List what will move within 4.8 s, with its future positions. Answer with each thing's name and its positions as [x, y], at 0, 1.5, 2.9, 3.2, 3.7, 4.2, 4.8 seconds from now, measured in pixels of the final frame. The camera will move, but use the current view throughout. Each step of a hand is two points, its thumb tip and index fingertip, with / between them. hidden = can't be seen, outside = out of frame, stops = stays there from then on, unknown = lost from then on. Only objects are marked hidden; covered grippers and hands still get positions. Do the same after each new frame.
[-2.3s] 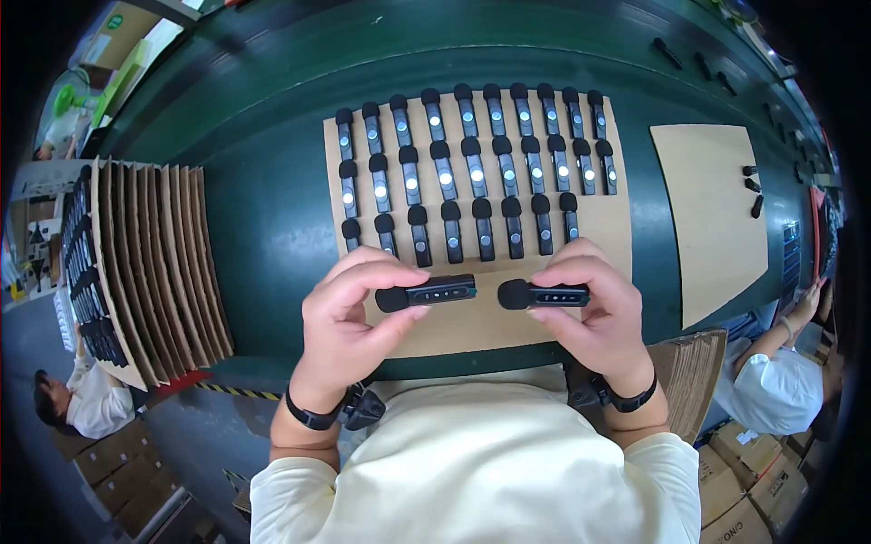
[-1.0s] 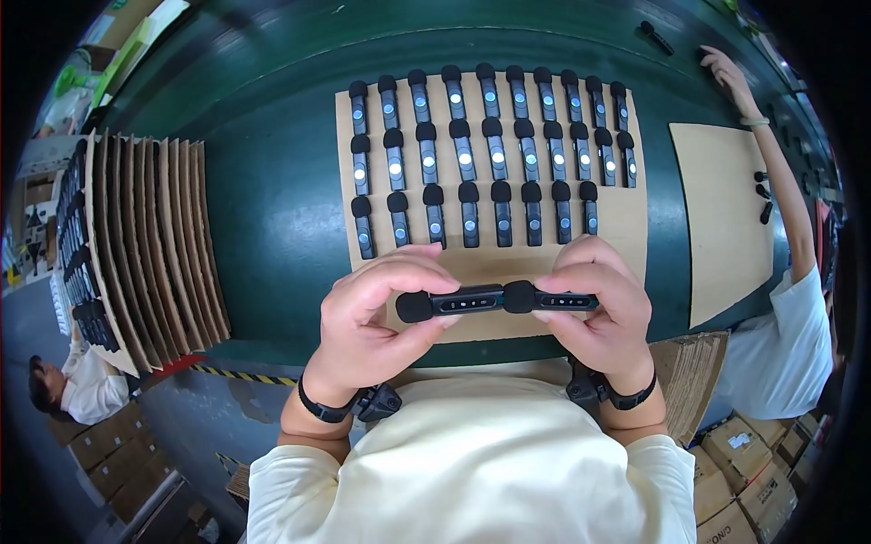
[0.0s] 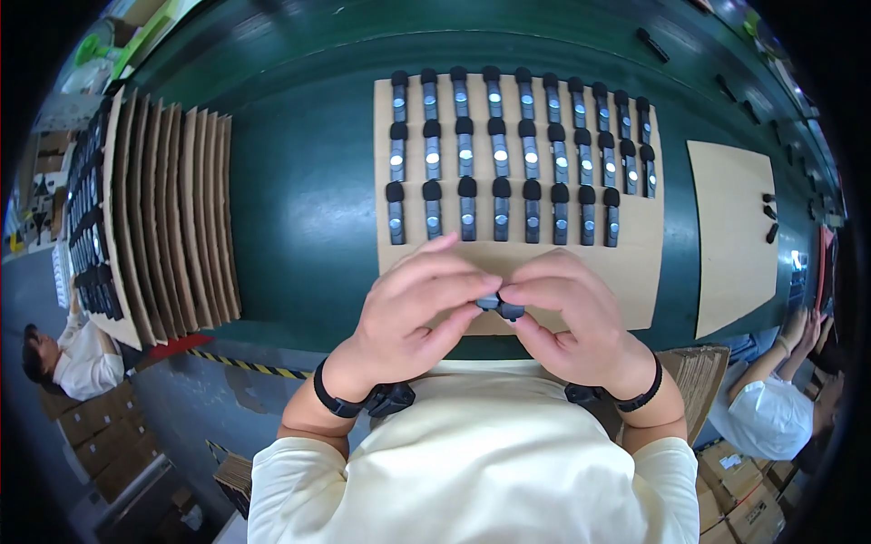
black wireless microphone: [487, 301] [410, 260] stops
black wireless microphone: [512, 307] [442, 257] stops
black wireless microphone: [653, 45] [653, 45] [626, 141] [533, 269] [496, 307] [493, 303] [491, 291]
black wireless microphone: [725, 87] [725, 87] [684, 166] [624, 273] [589, 306] [582, 303] [579, 289]
left hand: [467, 306]/[477, 283] [424, 253]/[431, 221] [571, 162]/[590, 131] [501, 288]/[512, 252] [477, 313]/[476, 283] [474, 313]/[480, 283] [480, 305]/[488, 278]
right hand: [516, 313]/[506, 291] [549, 282]/[540, 248] [667, 182]/[668, 149] [597, 291]/[604, 253] [561, 312]/[570, 284] [555, 314]/[566, 285] [568, 302]/[575, 269]

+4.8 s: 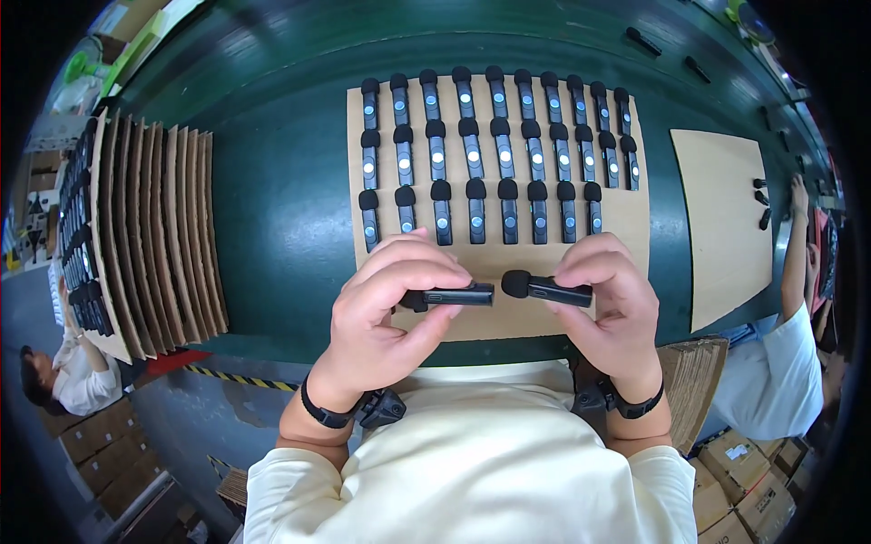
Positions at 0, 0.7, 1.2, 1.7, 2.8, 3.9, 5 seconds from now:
black wireless microphone: [446, 295] [450, 318] [447, 288] [447, 270] stops
black wireless microphone: [547, 288] [498, 307] [483, 290] [481, 273] stops
black wireless microphone: [644, 41] [644, 41] [644, 41] [644, 41] [512, 196] [491, 312] [512, 273]
left hand: [455, 310]/[459, 282] [452, 329]/[457, 306] [447, 336]/[459, 321] [445, 323]/[458, 307] [441, 259]/[441, 224] [478, 323]/[483, 298] [431, 282]/[432, 271]
right hand: [548, 302]/[550, 267] [512, 319]/[504, 300] [500, 338]/[485, 321] [518, 305]/[504, 287] [559, 216]/[542, 178] [510, 314]/[516, 283] [526, 320]/[517, 304]

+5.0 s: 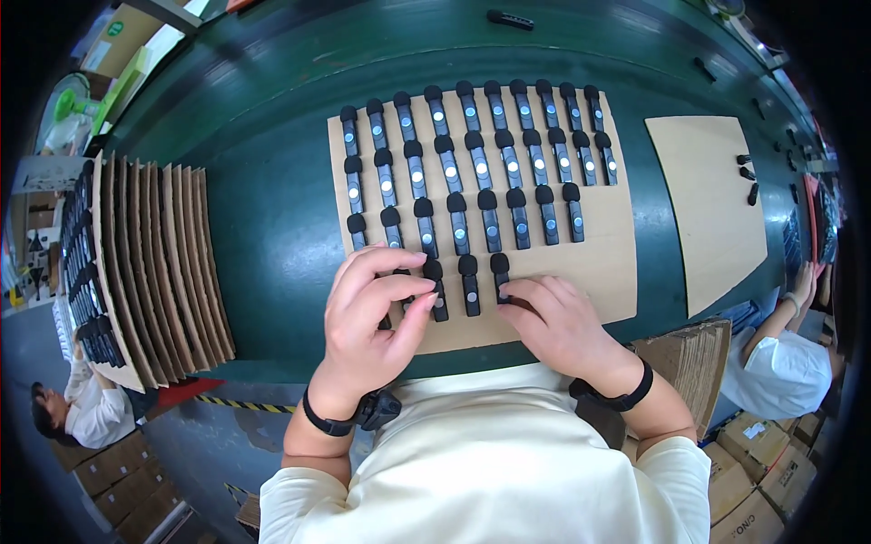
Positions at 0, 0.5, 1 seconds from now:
left hand: [422, 294]/[421, 284] [324, 76]/[322, 67] [432, 11]/[431, 1]
right hand: [521, 323]/[509, 309] [677, 180]/[676, 151] [696, 74]/[697, 58]

